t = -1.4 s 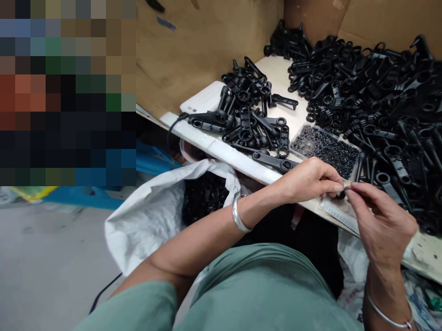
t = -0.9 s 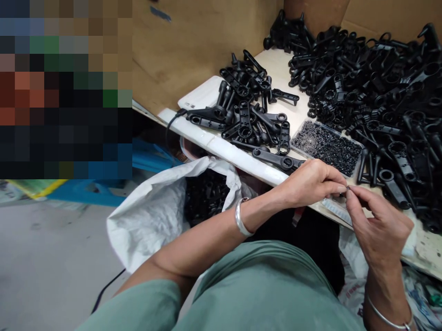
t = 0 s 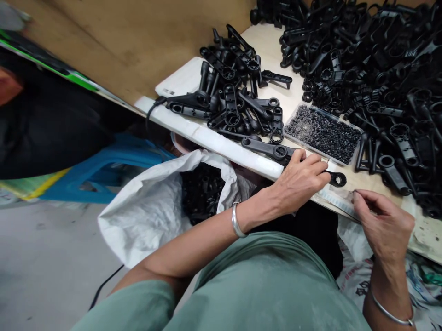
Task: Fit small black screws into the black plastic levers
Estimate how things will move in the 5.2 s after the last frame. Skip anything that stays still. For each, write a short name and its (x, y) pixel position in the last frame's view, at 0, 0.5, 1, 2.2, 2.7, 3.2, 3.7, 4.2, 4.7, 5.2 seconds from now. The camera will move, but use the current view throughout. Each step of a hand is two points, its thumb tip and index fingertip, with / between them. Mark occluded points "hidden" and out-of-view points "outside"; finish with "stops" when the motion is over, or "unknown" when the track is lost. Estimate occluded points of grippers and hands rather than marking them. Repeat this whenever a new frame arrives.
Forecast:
black plastic lever: (331, 177) (333, 186) (332, 187) (341, 189) (335, 190) (335, 190) (335, 191) (334, 189) (332, 188) (341, 190)
small black screw: (353, 192) (343, 192) (355, 191) (341, 193) (347, 193) (340, 191) hidden hidden hidden hidden
left hand: (324, 179)/(318, 182) (323, 189)/(320, 194) (324, 190)/(320, 196) (333, 179)/(333, 190) (326, 190)/(334, 188) (325, 191)/(334, 190) (326, 192)/(335, 192) (325, 190)/(335, 194) (330, 193)/(335, 187) (337, 198)/(344, 194)
right hand: (357, 194)/(354, 195) (347, 195)/(343, 196) (356, 193)/(352, 195) (345, 195)/(341, 196) (350, 195)/(347, 197) (343, 197)/(338, 197) (340, 195)/(338, 199) (341, 193)/(340, 199) (343, 192)/(343, 193) (341, 191)/(353, 178)

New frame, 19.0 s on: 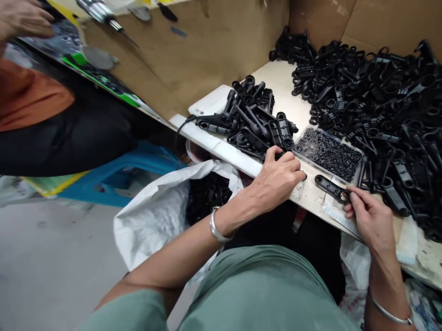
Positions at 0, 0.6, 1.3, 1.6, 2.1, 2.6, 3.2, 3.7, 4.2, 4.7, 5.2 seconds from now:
black plastic lever: (332, 188) (334, 198) (329, 196) stops
small black screw: hidden hidden hidden (350, 178) (339, 203) (359, 193) (349, 182) (339, 147) (314, 140) (335, 169) (338, 173)
left hand: (294, 173)/(295, 182) (322, 196)/(321, 202) (316, 179)/(316, 188) (306, 155)/(308, 165) (312, 143)/(310, 155) (344, 169)/(344, 164) (346, 184)/(344, 175) (332, 150)/(340, 151) (311, 144)/(313, 136) (330, 171)/(332, 158) (335, 179)/(340, 167)
right hand: (351, 192)/(344, 187) (335, 169)/(334, 166) (341, 159)/(342, 163) (350, 176)/(352, 178) (340, 205)/(335, 205) (358, 196)/(361, 190) (349, 183)/(352, 180) (339, 149)/(342, 147) (316, 143)/(314, 142) (337, 171)/(341, 167) (339, 180)/(342, 178)

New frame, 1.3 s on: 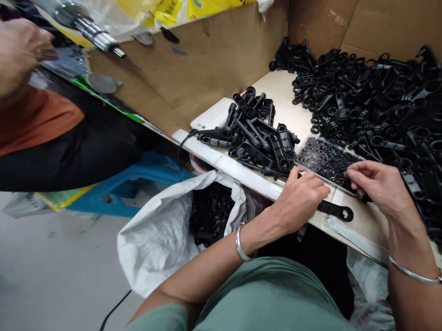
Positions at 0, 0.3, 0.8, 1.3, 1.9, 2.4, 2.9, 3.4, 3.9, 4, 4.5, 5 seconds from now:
small black screw: hidden (355, 191) (345, 217) (365, 207) (354, 197) (343, 160) (316, 152) (339, 184) (343, 187) (342, 187) (341, 192) (339, 196)
left hand: (320, 191)/(320, 201) (309, 167)/(311, 177) (314, 153)/(313, 165) (349, 184)/(349, 178) (351, 200)/(349, 190) (335, 164)/(344, 165) (314, 158)/(315, 149) (334, 185)/(336, 172) (340, 194)/(345, 180) (337, 193)/(343, 180) (334, 196)/(343, 184) (336, 195)/(344, 191)
right hand: (345, 171)/(346, 173) (355, 189)/(358, 190) (346, 220)/(341, 220) (364, 211)/(367, 204) (355, 199)/(358, 194) (343, 163)/(345, 160) (319, 154)/(316, 153) (342, 186)/(346, 181) (344, 195)/(347, 192) (343, 194)/(344, 190) (342, 198)/(342, 196) (341, 202)/(338, 199)

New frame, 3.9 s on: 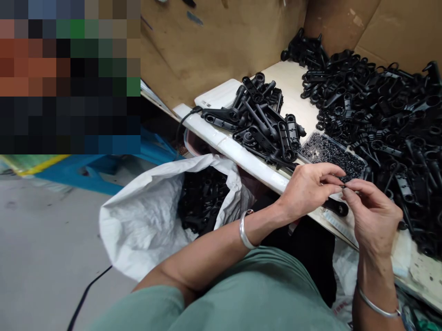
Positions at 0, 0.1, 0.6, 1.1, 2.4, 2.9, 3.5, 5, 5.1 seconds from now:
black plastic lever: (334, 206) (334, 206) (334, 206) (331, 203) (337, 210) (338, 211) (335, 218) (335, 211) (335, 210)
small black screw: (344, 183) (343, 183) (341, 187) (339, 190) hidden hidden hidden hidden hidden
left hand: (341, 189)/(347, 177) (338, 188)/(345, 176) (334, 191)/(344, 179) (336, 190)/(345, 186) (327, 205)/(328, 208) (328, 208)/(328, 210) (321, 211)/(321, 220) (325, 211)/(321, 218) (326, 211)/(323, 217)
right hand: (344, 190)/(347, 188) (343, 189)/(345, 185) (341, 193)/(341, 191) (341, 197)/(338, 194) (349, 217)/(347, 220) (345, 219)/(344, 223) (344, 231)/(341, 236) (339, 222)/(338, 222) (341, 221)/(338, 218)

